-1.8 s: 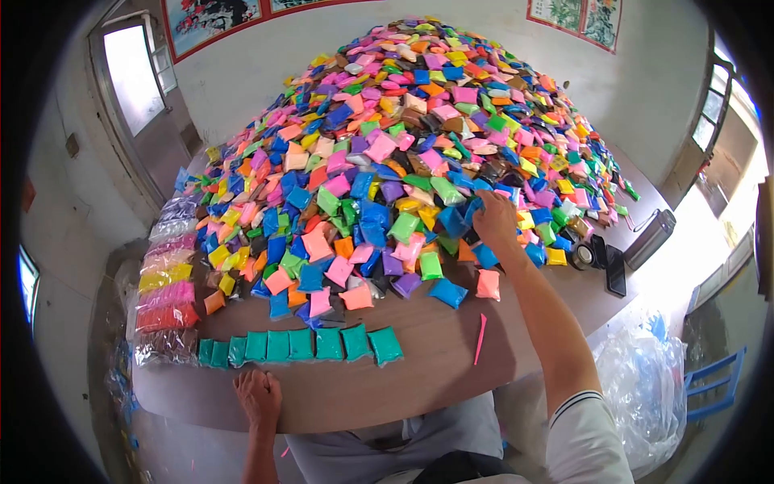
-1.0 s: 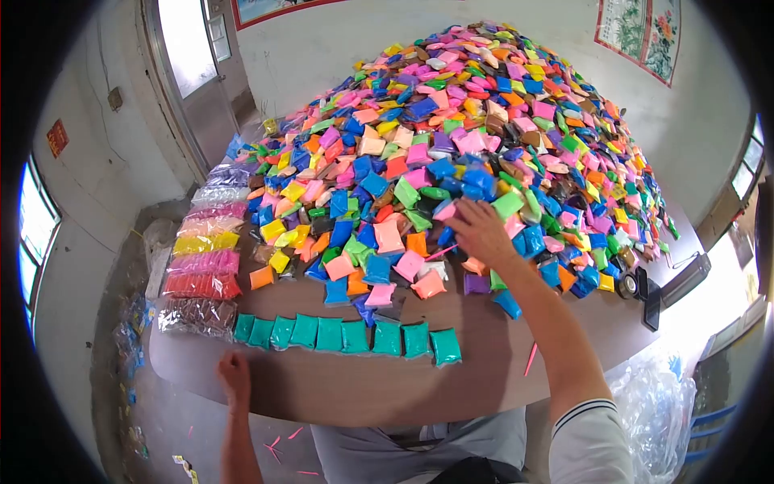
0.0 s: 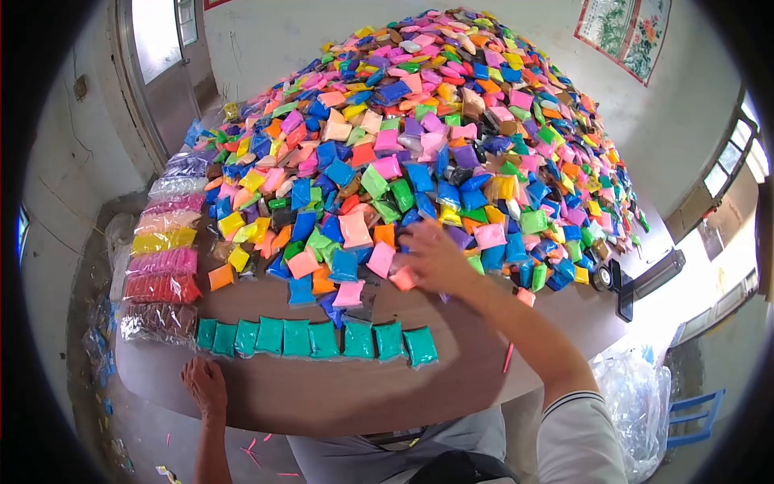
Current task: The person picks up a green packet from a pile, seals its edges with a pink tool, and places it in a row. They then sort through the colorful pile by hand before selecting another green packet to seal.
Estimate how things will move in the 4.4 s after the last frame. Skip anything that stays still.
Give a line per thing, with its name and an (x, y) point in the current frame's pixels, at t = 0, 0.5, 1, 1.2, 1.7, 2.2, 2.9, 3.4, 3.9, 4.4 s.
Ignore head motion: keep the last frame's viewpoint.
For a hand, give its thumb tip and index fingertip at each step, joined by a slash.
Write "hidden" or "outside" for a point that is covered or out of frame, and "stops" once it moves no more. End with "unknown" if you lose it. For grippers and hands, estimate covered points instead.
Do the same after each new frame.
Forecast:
right hand: (411, 276)/(398, 260) (473, 220)/(465, 213) (457, 252)/(453, 229) (459, 242)/(455, 229) (490, 202)/(488, 183) (458, 228)/(457, 210) (415, 290)/(408, 274) (352, 292)/(337, 281) (404, 232)/(408, 233) (311, 263)/(299, 247)

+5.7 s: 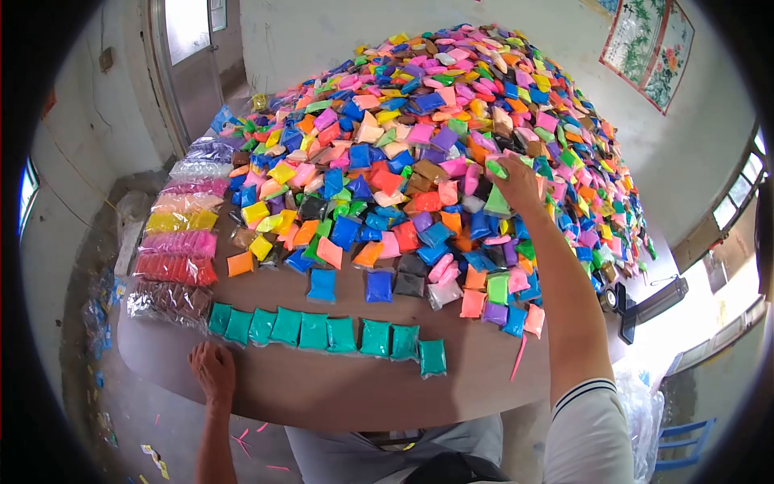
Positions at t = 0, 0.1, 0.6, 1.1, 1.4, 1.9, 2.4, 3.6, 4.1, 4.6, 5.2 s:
right hand: (491, 175)/(495, 162) (493, 178)/(499, 164) (469, 196)/(474, 172) (335, 234)/(323, 215) (330, 226)/(331, 202) (385, 184)/(382, 168) (429, 173)/(427, 152) (504, 161)/(498, 156) (331, 243)/(326, 228) (296, 234)/(289, 221) (361, 166)/(353, 154)

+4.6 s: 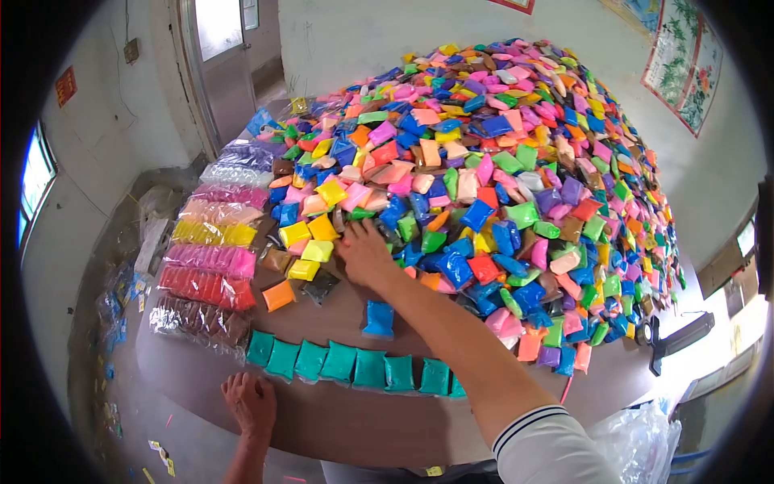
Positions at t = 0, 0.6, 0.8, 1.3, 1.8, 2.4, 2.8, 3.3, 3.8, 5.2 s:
right hand: (348, 259)/(340, 244) (423, 190)/(414, 175) (454, 184)/(452, 166) (413, 197)/(412, 179) (288, 228)/(292, 197) (413, 201)/(414, 190) (474, 156)/(476, 152) (355, 224)/(347, 220) (397, 184)/(397, 173) (491, 257)/(501, 234)

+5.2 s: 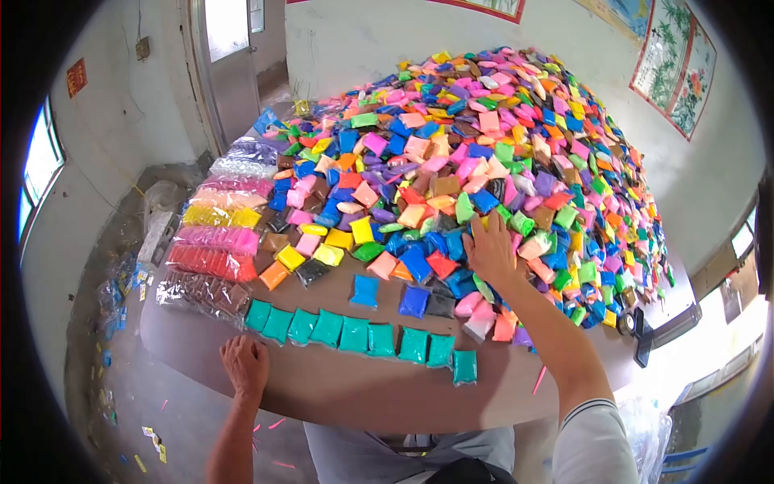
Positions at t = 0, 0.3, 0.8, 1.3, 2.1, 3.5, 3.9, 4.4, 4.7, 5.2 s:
right hand: (466, 237)/(475, 217) (458, 225)/(465, 208) (427, 197)/(434, 198) (401, 202)/(407, 200) (354, 178)/(356, 173) (560, 215)/(558, 208) (585, 339)/(587, 331) (544, 371)/(549, 360) (507, 385)/(514, 374) (453, 370)/(463, 345)

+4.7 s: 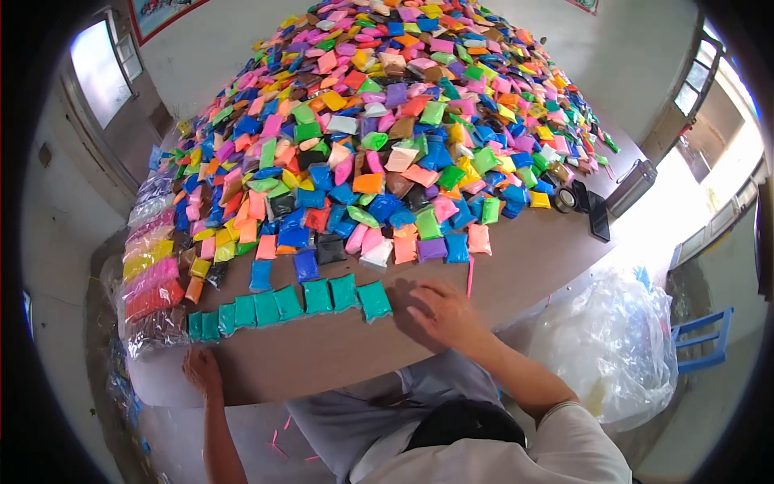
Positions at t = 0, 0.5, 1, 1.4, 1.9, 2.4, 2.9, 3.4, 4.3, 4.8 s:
teal green clay packet: (374, 300) (372, 290) (370, 280) (370, 289) stops
right hand: (415, 308)/(417, 295) (347, 310)/(343, 282) (335, 325)/(330, 293) (401, 287)/(408, 258) (441, 264)/(470, 215) (422, 231)/(440, 175) (408, 188)/(418, 164) (383, 152)/(389, 140) (396, 138)/(392, 131) (386, 151)/(392, 133)

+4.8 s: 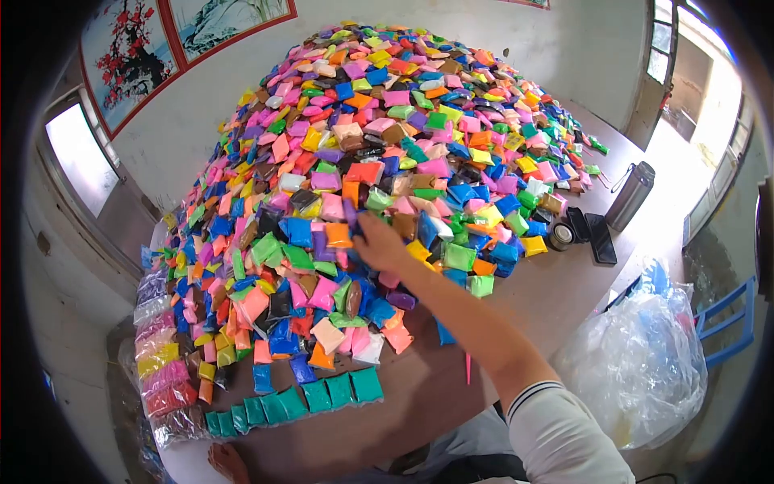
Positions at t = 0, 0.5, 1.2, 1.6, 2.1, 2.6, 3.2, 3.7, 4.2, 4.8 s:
teal green clay packet: hidden (375, 221) (394, 228) (407, 233) (406, 354) (385, 408) (381, 418) (374, 416) (368, 421) (370, 420)
left hand: (221, 444)/(222, 451) (223, 445)/(224, 452) (222, 444)/(226, 453) (222, 445)/(226, 454) (312, 418)/(322, 428) (381, 422)/(375, 422) (378, 420)/(374, 421) (377, 422)/(372, 416) (368, 423)/(368, 416) (367, 422)/(369, 419)
right hand: (356, 239)/(359, 216) (358, 251)/(340, 236) (376, 224)/(377, 214) (410, 231)/(402, 221) (408, 349)/(397, 341) (388, 407)/(381, 402) (379, 409)/(379, 405) (385, 416)/(376, 406) (393, 403)/(381, 403) (392, 412)/(388, 414)

